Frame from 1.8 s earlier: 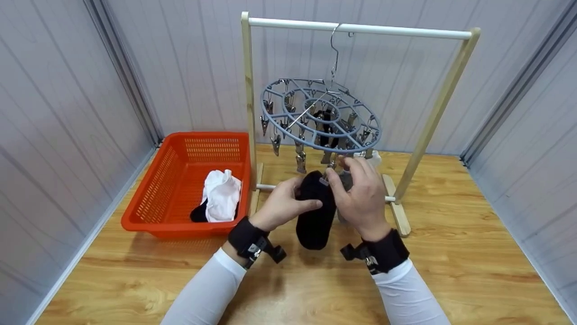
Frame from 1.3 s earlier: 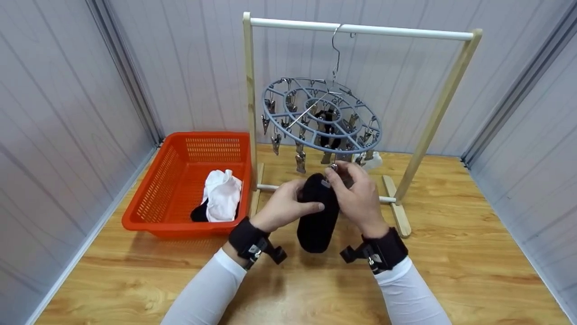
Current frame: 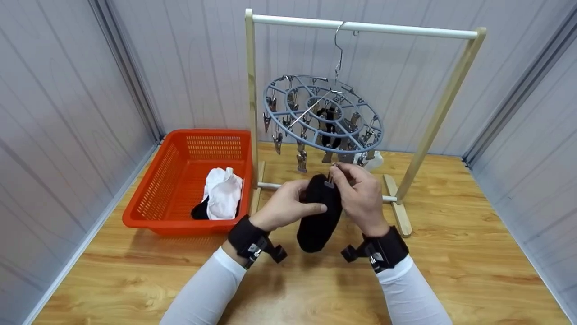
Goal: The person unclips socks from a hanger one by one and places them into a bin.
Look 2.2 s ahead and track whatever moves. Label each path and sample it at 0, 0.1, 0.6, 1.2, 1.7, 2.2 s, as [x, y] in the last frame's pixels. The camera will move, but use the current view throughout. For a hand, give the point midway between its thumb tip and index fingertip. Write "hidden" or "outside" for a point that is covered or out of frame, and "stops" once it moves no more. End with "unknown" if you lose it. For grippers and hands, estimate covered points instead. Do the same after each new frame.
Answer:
right hand: [329, 166] [329, 166] [335, 163] [334, 163] [348, 156] [350, 151]

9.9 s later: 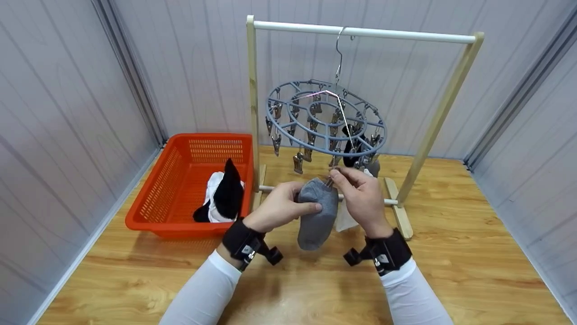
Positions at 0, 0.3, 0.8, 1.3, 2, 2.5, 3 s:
gray sock: [316, 214] [316, 216] [315, 217] [313, 219] [310, 219] [306, 214] [293, 203]
left hand: [317, 201] [317, 202] [317, 204] [317, 206] [316, 206] [311, 202] [295, 190]
right hand: [328, 169] [329, 169] [328, 171] [328, 171] [330, 168] [348, 160] [353, 153]

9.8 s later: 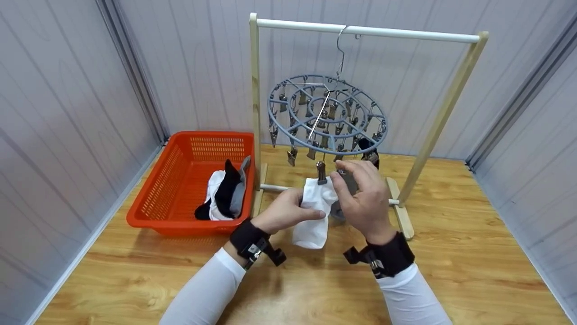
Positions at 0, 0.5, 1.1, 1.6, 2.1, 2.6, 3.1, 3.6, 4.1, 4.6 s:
white sock: [313, 213] [313, 214] [316, 216] [317, 216] [317, 219] [315, 222] [308, 224] [302, 218] [285, 204] [258, 184]
left hand: [320, 208] [322, 210] [325, 213] [325, 212] [323, 216] [323, 218] [315, 217] [310, 211] [293, 197] [264, 173]
right hand: [332, 166] [330, 168] [327, 167] [329, 168] [329, 170] [330, 171] [331, 170] [333, 167] [355, 157] [355, 151]

